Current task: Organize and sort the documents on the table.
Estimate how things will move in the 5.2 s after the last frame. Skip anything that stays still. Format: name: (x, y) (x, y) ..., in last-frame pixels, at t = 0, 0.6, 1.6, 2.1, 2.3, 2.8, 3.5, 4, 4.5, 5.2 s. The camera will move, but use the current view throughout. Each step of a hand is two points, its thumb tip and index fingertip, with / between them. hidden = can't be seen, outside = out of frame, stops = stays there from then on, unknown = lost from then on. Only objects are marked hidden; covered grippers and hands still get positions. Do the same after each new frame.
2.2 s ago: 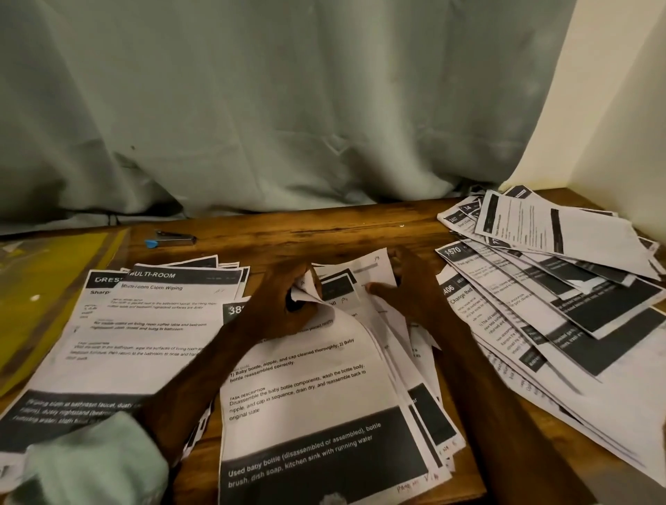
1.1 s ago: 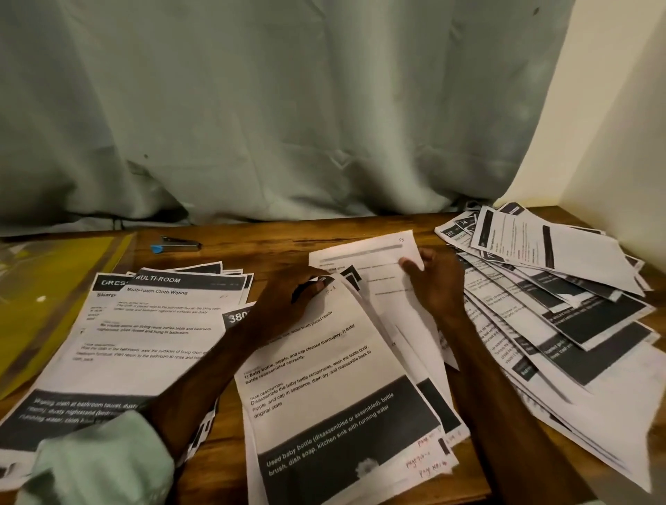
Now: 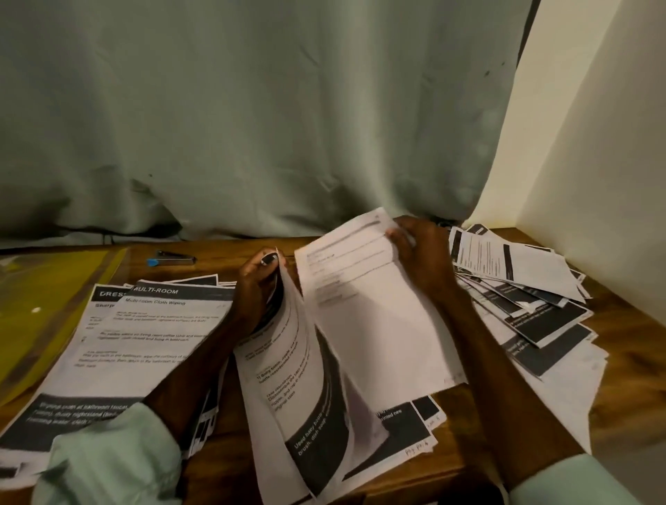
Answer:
stack of printed sheets with "3800 Wash baby bottle" cover page: (307, 387) (319, 393) (315, 393) (331, 377) (335, 371) (328, 365) (333, 365) (319, 330) (313, 256) (326, 281)
left hand: (277, 263)/(283, 267) (326, 301)/(321, 294) (323, 312)/(322, 296) (319, 298)/(299, 266) (321, 316)/(302, 277) (323, 320)/(308, 297) (299, 295)/(303, 302) (277, 300)/(266, 275) (258, 241)/(240, 227) (246, 234)/(268, 233)
right hand: (389, 227)/(391, 237) (363, 309)/(356, 312) (345, 314)/(365, 334) (362, 318)/(378, 306) (375, 324)/(390, 309) (370, 361)/(412, 330) (369, 363)/(416, 329) (374, 326)/(402, 301) (387, 244)/(388, 232) (382, 255)/(388, 240)

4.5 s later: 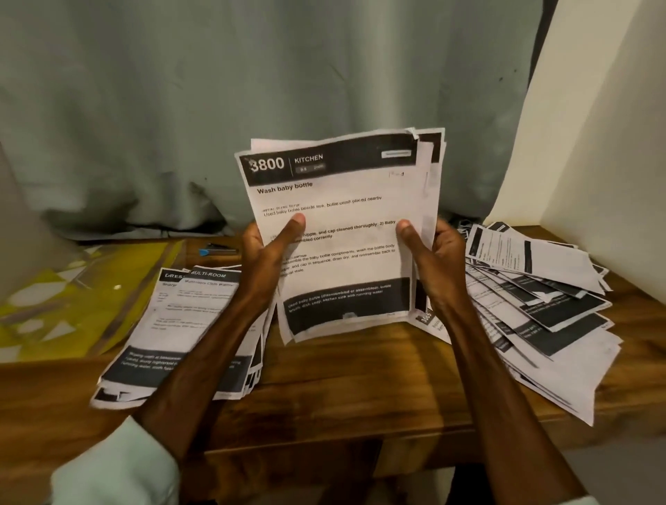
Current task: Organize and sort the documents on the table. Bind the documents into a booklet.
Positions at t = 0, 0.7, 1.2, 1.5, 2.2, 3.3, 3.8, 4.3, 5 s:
stack of printed sheets with "3800 Wash baby bottle" cover page: (341, 237) (352, 259) (362, 288) (355, 338) (351, 348) (353, 352) (353, 354) (355, 357) (352, 359)
left hand: (298, 224)/(284, 213) (289, 217)/(305, 220) (318, 241)/(321, 240) (322, 287)/(295, 260) (375, 277)/(369, 263) (367, 287)/(363, 276) (366, 279)/(361, 267) stops
right hand: (403, 227)/(405, 218) (400, 237)/(406, 226) (403, 242)/(406, 229) (380, 284)/(381, 277) (371, 290)/(372, 286) (384, 285)/(375, 282) (389, 284)/(380, 281) (383, 279)/(382, 264) (388, 283)/(389, 274)

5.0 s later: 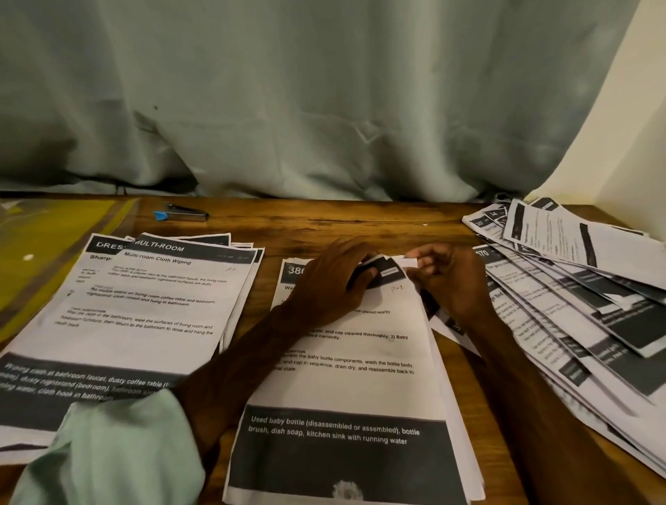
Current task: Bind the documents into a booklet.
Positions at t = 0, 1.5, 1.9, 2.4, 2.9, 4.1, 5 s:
left hand: (376, 268)/(371, 251) (375, 264)/(370, 252) (377, 261)/(369, 252) (354, 261)/(354, 259) (363, 262)/(358, 263) (371, 276)/(365, 262) (373, 277)/(363, 269)
right hand: (408, 272)/(410, 259) (408, 253)/(410, 241) (401, 254)/(400, 259) (412, 273)/(407, 255) (404, 273)/(405, 261) (399, 265)/(396, 259) (405, 270)/(400, 264)

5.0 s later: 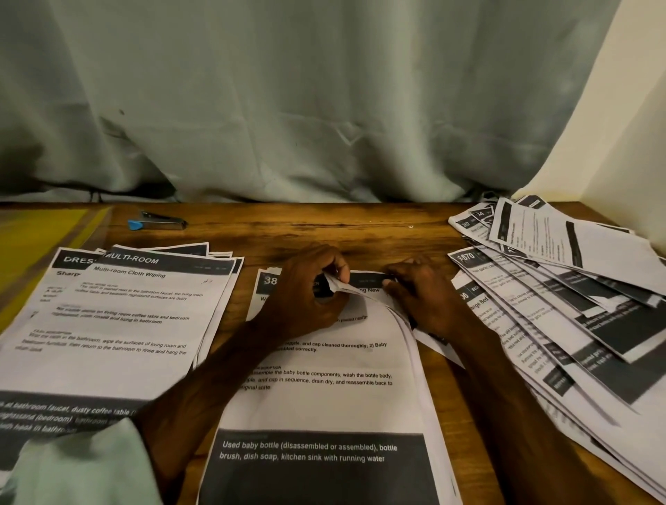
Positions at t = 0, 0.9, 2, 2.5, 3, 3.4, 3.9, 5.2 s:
left hand: (353, 288)/(343, 280) (352, 271)/(350, 256) (346, 270)/(344, 261) (347, 273)/(347, 267) (346, 270)/(343, 250) (354, 270)/(351, 262) (368, 268)/(365, 260) (379, 267)/(386, 256)
right hand: (388, 278)/(383, 271) (381, 269)/(372, 266) (399, 272)/(402, 254) (405, 250)/(392, 272) (386, 281)/(376, 276) (385, 279)/(380, 271) (381, 275)/(378, 276) (386, 273)/(379, 269)

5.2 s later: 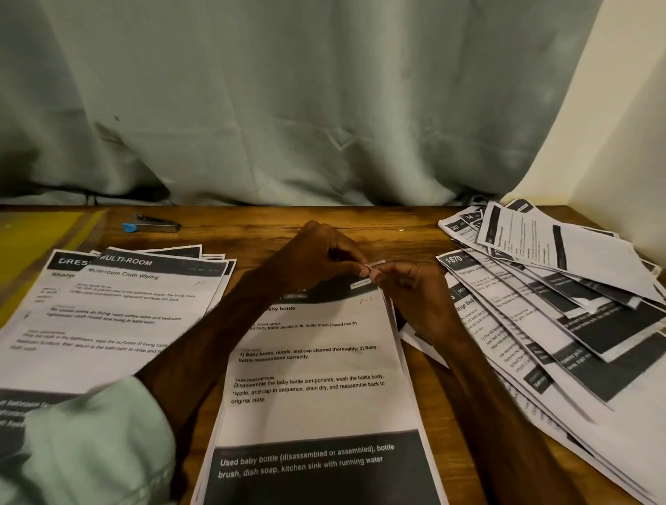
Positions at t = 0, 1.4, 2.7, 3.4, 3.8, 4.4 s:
left hand: (366, 269)/(373, 258) (357, 260)/(360, 249) (317, 254)/(325, 244) (322, 262)/(325, 247) stops
right hand: (373, 275)/(366, 271) (373, 265)/(369, 254) (364, 297)/(367, 277) (361, 299)/(362, 260) (356, 300)/(355, 254) (355, 291)/(352, 262)

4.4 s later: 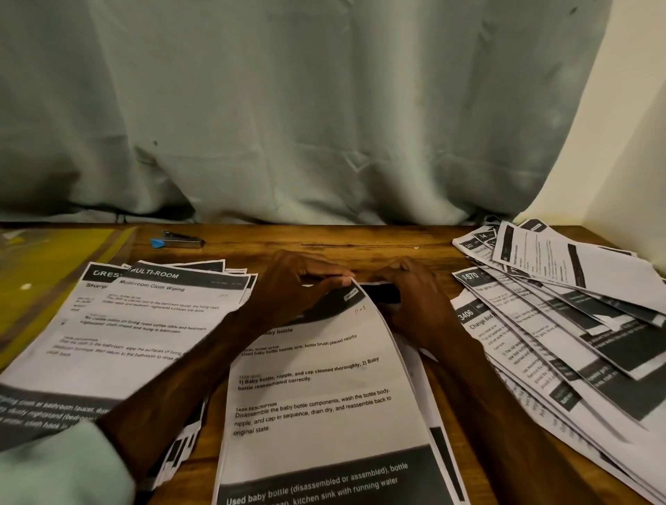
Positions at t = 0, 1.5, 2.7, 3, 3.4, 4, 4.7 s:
left hand: (344, 276)/(349, 263) (361, 269)/(358, 259) (343, 280)/(349, 271) (345, 282)/(351, 273) (346, 281)/(351, 271) (354, 285)/(360, 272) (326, 278)/(331, 269)
right hand: (374, 305)/(371, 276) (390, 256)/(377, 281) (395, 291)/(399, 263) (389, 284)/(399, 274) (397, 277)/(399, 277) (394, 262)/(380, 270) (394, 300)/(383, 286)

